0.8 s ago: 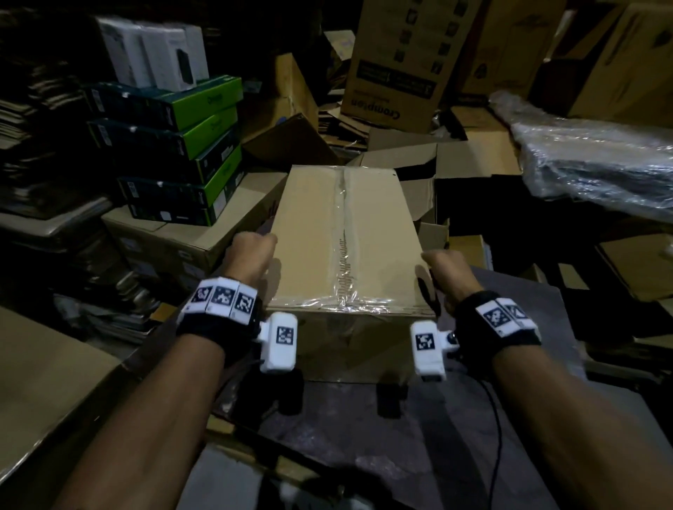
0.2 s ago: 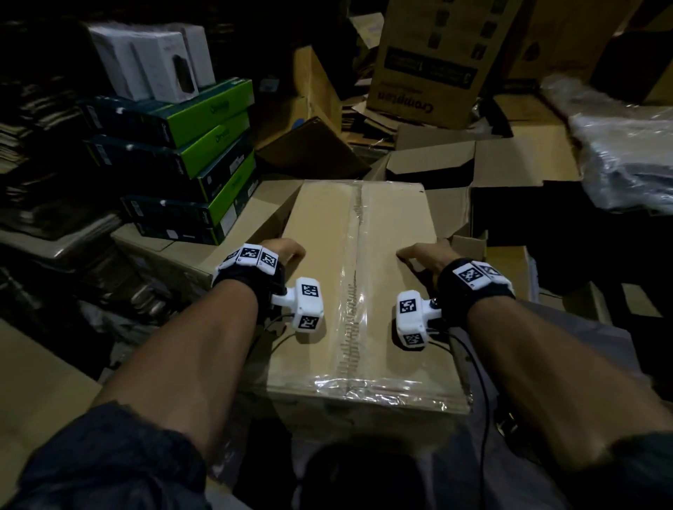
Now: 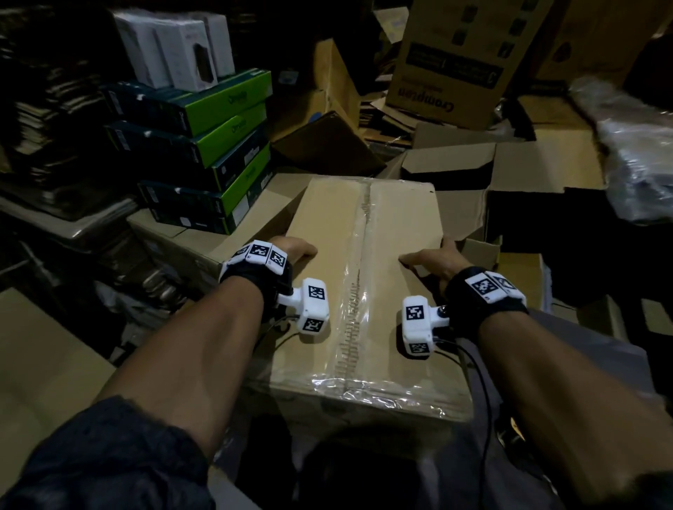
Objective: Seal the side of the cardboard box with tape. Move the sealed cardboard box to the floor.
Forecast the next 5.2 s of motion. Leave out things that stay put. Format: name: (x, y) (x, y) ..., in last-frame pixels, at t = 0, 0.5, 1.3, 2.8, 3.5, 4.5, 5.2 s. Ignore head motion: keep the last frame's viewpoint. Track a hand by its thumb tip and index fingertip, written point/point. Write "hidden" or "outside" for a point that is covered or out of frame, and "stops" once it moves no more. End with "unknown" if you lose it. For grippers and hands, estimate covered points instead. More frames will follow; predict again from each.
taped brown cardboard box: (360, 300) (299, 396) outside outside outside outside outside
left hand: (314, 251)/(305, 259) (238, 338)/(210, 327) outside outside outside outside outside/(431, 502)
right hand: (396, 262)/(429, 243) (348, 342)/(363, 300) outside outside outside (81, 466)/(114, 427) outside

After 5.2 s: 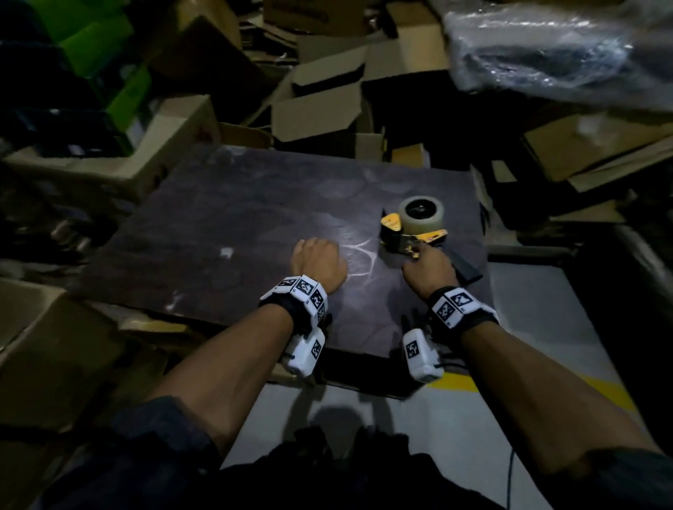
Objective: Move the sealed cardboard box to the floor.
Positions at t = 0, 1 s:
yellow and black tape dispenser: (419, 226) (448, 195)
left hand: (335, 257)/(328, 258) (366, 223)/(358, 227)
right hand: (403, 265)/(405, 256) (439, 228)/(450, 234)

